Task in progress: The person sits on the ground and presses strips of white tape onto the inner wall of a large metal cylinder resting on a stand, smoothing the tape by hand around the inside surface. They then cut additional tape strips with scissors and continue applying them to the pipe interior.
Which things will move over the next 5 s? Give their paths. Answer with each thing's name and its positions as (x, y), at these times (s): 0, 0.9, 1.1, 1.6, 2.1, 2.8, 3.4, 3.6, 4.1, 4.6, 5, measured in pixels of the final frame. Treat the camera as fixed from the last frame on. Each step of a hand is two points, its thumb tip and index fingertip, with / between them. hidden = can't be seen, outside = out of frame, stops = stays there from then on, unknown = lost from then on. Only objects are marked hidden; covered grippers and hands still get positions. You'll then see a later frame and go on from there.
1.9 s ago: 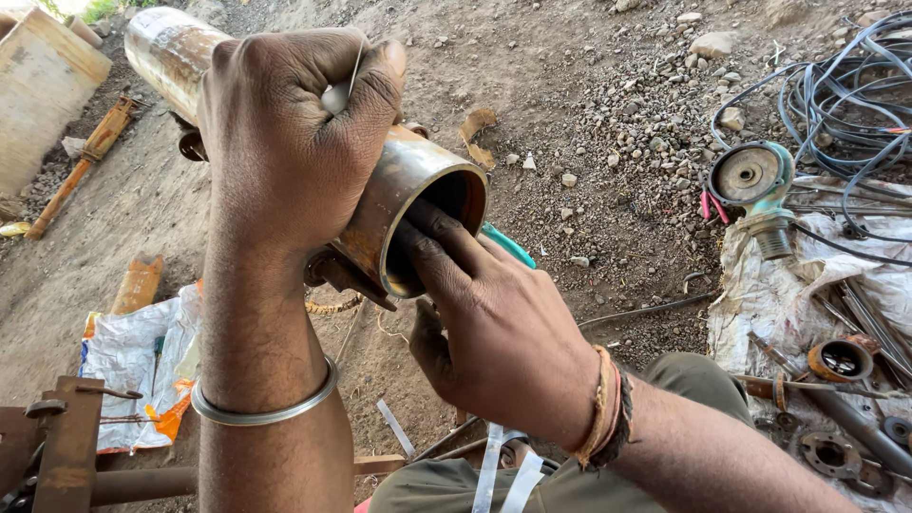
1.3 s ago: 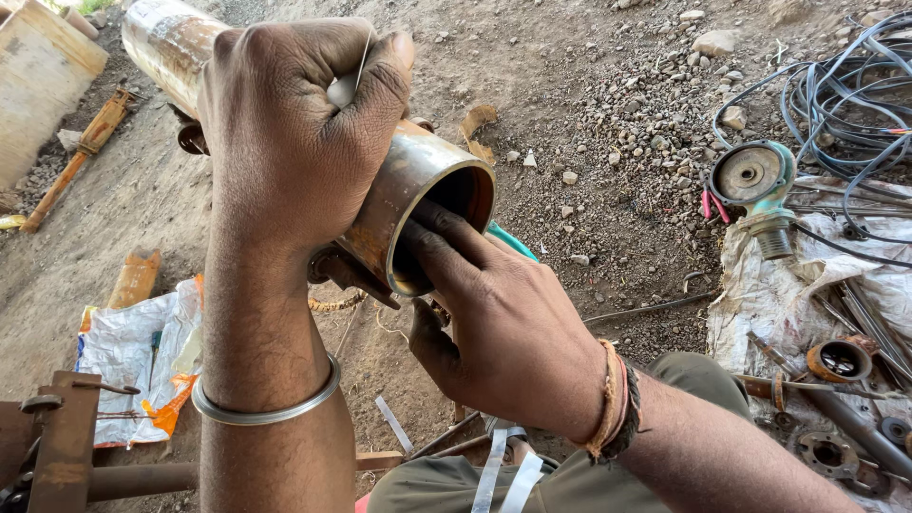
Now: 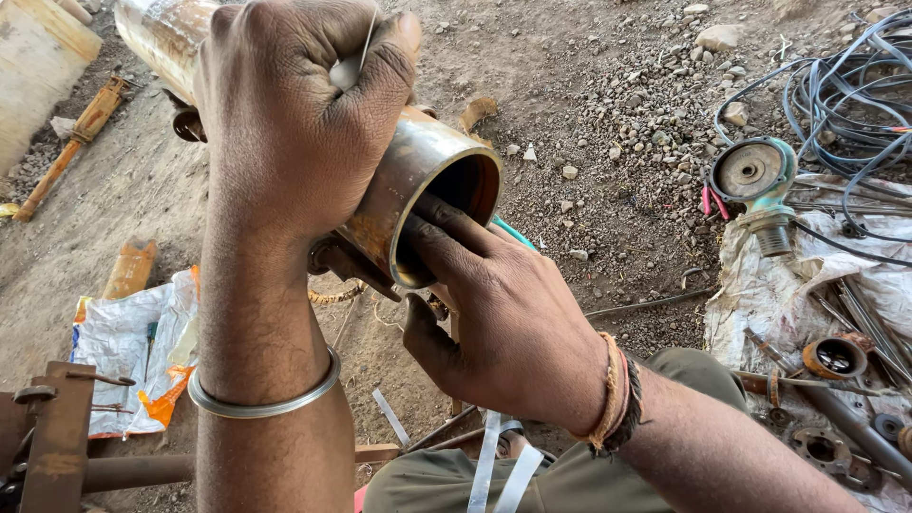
translucent white tape strip: (348, 70) (273, 389) (473, 394) (536, 441) (545, 437) (502, 438) (463, 431) (477, 448) (483, 441) (483, 437) (489, 498)
translucent white tape strip: hidden hidden hidden hidden hidden (563, 467) (554, 457) (522, 427) (560, 482) (545, 459) (510, 402)
left hand: (392, 39)/(386, 92) (305, 325)/(335, 328) (469, 408)/(503, 400) (535, 449)/(553, 438) (553, 463)/(568, 445) (548, 452)/(544, 436) (559, 469)/(545, 460) (553, 475)/(546, 469) (557, 483)/(550, 477) (540, 467)/(532, 481) (516, 449)/(503, 445)
right hand: (421, 316)/(400, 235) (563, 424)/(546, 401) (587, 410)/(571, 382) (545, 432)/(535, 410) (562, 455)/(554, 412) (574, 451)/(563, 421) (575, 466)/(567, 449) (581, 477)/(576, 461) (590, 492)/(576, 473) (570, 475)/(572, 449) (581, 463)/(575, 444)

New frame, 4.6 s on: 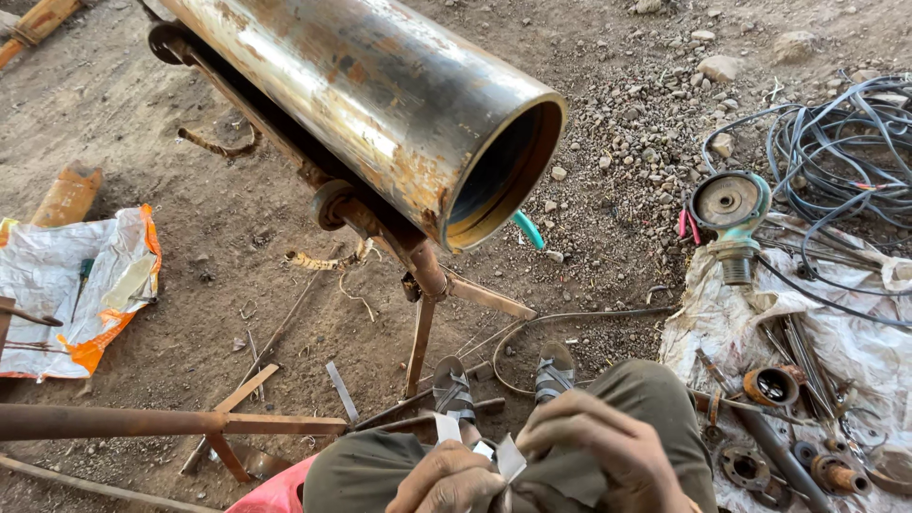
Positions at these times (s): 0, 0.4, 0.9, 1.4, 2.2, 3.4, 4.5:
translucent white tape strip: (447, 429) (445, 491) (446, 456) (463, 467) (428, 434) hidden (461, 506)
translucent white tape strip: (509, 459) (480, 398) (586, 403) (486, 436) (505, 489) (426, 436) (504, 445)
left hand: (501, 465)/(492, 479) (478, 444)/(467, 440) (480, 457)/(465, 428) (518, 470)/(511, 464) (515, 505)/(510, 494) outside/(491, 511) (502, 473)/(502, 451)
right hand: (533, 478)/(539, 453) (544, 467)/(541, 447) (706, 362)/(695, 349) (547, 468)/(542, 427) (539, 500)/(528, 474) (552, 480)/(552, 465) (544, 480)/(530, 454)

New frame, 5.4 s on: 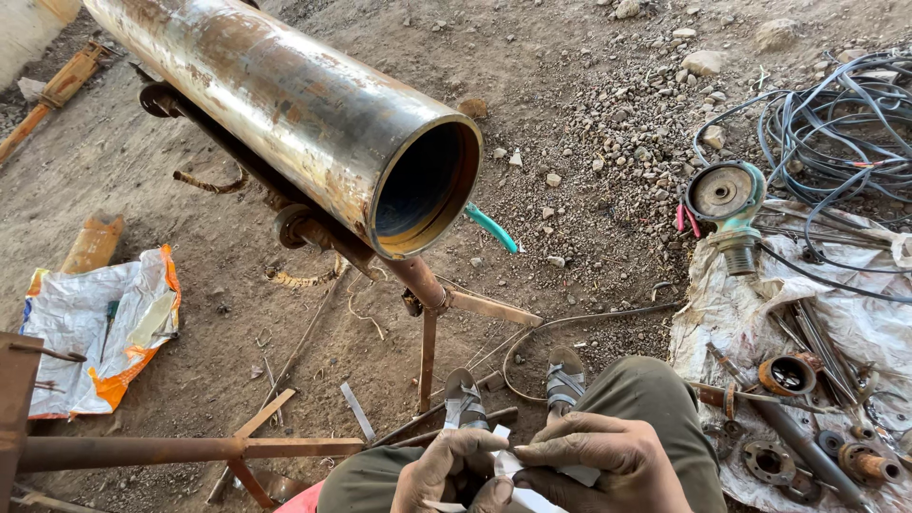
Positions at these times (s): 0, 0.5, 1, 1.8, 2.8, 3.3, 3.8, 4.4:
translucent white tape strip: (443, 504) (431, 483) (431, 477) (429, 481) (361, 454) (124, 262) (152, 179) (170, 183)
translucent white tape strip: (516, 473) (534, 483) (534, 482) (512, 490) (455, 459) (493, 344) (455, 283) hidden
left hand: (504, 476)/(498, 443) (493, 456)/(484, 458) (488, 451)/(484, 453) (495, 464)/(492, 462) (426, 436)/(417, 432) (429, 299)/(345, 144) (431, 226)/(354, 140) (383, 188)/(340, 143)
right hand: (530, 485)/(523, 457) (528, 491)/(519, 457) (531, 491)/(513, 452) (533, 497)/(524, 481) (493, 475)/(467, 444) (501, 427)/(497, 353) (456, 401)/(466, 293) (353, 338)/(357, 219)

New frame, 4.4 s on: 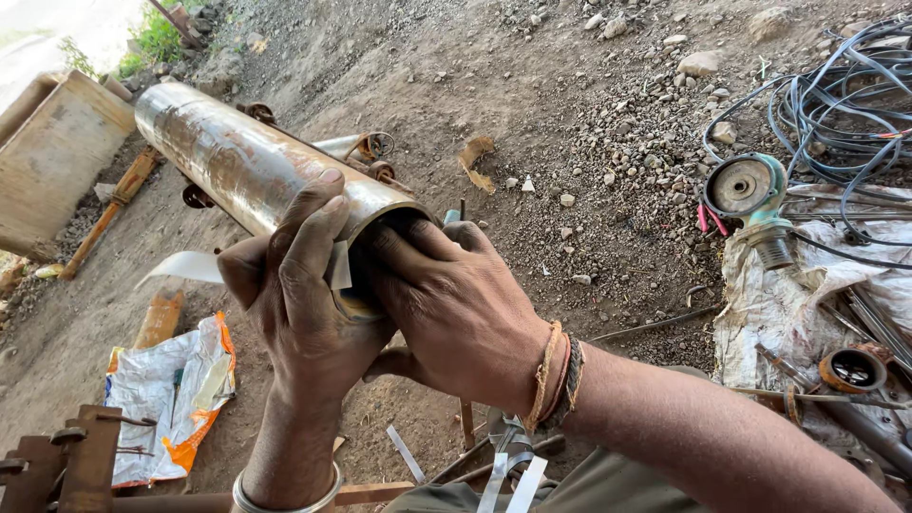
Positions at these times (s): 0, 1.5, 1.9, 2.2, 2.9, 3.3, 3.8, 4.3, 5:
translucent white tape strip: hidden hidden hidden hidden (573, 294) (379, 271) (396, 289) (397, 285) hidden
left hand: (381, 241)/(334, 212) (380, 230)/(333, 208) (386, 240)/(329, 201) (384, 236)/(330, 207) (373, 237)/(323, 213) (414, 259)/(333, 214) (382, 237)/(335, 197) stops
right hand: (371, 379)/(362, 272) (375, 310)/(363, 278) (381, 322)/(369, 290) (370, 328)/(351, 275) (402, 348)/(362, 278) (403, 357)/(386, 262) (357, 333)/(386, 223) (386, 324)/(374, 248) (370, 280)/(374, 263)

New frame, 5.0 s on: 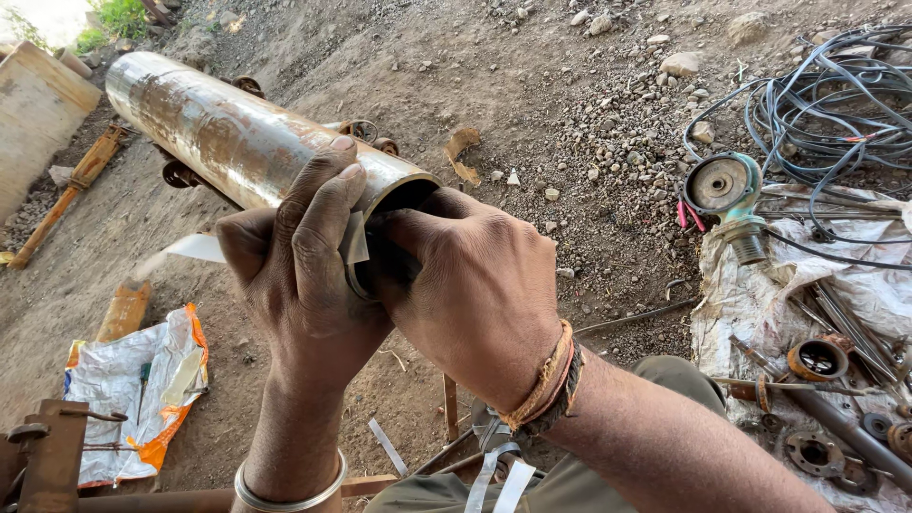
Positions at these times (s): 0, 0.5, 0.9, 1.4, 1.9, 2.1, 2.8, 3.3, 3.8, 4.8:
translucent white tape strip: hidden hidden hidden hidden (429, 251) (420, 250) (407, 231) hidden hidden hidden
left hand: (387, 220)/(347, 178) (406, 220)/(350, 177) (407, 213)/(350, 173) (407, 214)/(349, 173) (407, 214)/(352, 175) (422, 216)/(352, 174) (422, 217)/(354, 176) (402, 211)/(345, 173) (414, 212)/(354, 167) (434, 229)/(366, 177)
right hand: (372, 264)/(376, 246) (388, 254)/(388, 239) (390, 254)/(381, 239) (398, 263)/(384, 247) (405, 269)/(420, 204) (397, 269)/(398, 216) (414, 262)/(404, 246) (390, 250)/(379, 242) (389, 247)/(388, 232) (377, 230)/(376, 214)

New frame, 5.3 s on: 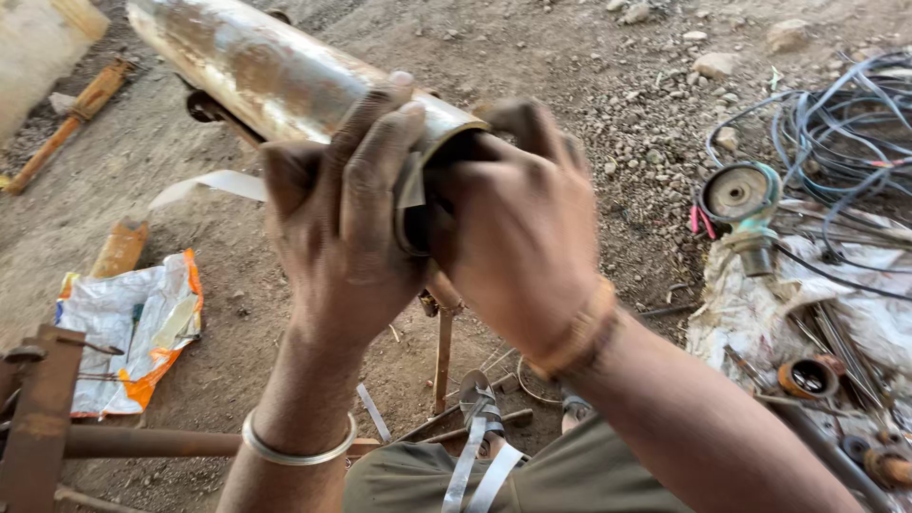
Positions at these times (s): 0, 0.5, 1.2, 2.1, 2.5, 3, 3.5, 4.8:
translucent white tape strip: (237, 184) (234, 184) (231, 182) (219, 173) (226, 184) (227, 176) (225, 189) (225, 188)
left hand: (430, 157)/(404, 115) (456, 168)/(405, 112) (449, 175)/(395, 123) (456, 186)/(395, 122) (453, 193)/(389, 128) (454, 186)/(392, 124) (453, 197)/(390, 131) (451, 196)/(388, 131)
right hand: (433, 208)/(433, 183) (433, 219)/(426, 198) (412, 202)/(407, 186) (457, 295)/(406, 214) (440, 284)/(393, 191) (431, 283)/(388, 188) (435, 289)/(393, 202) (426, 287)/(400, 205)

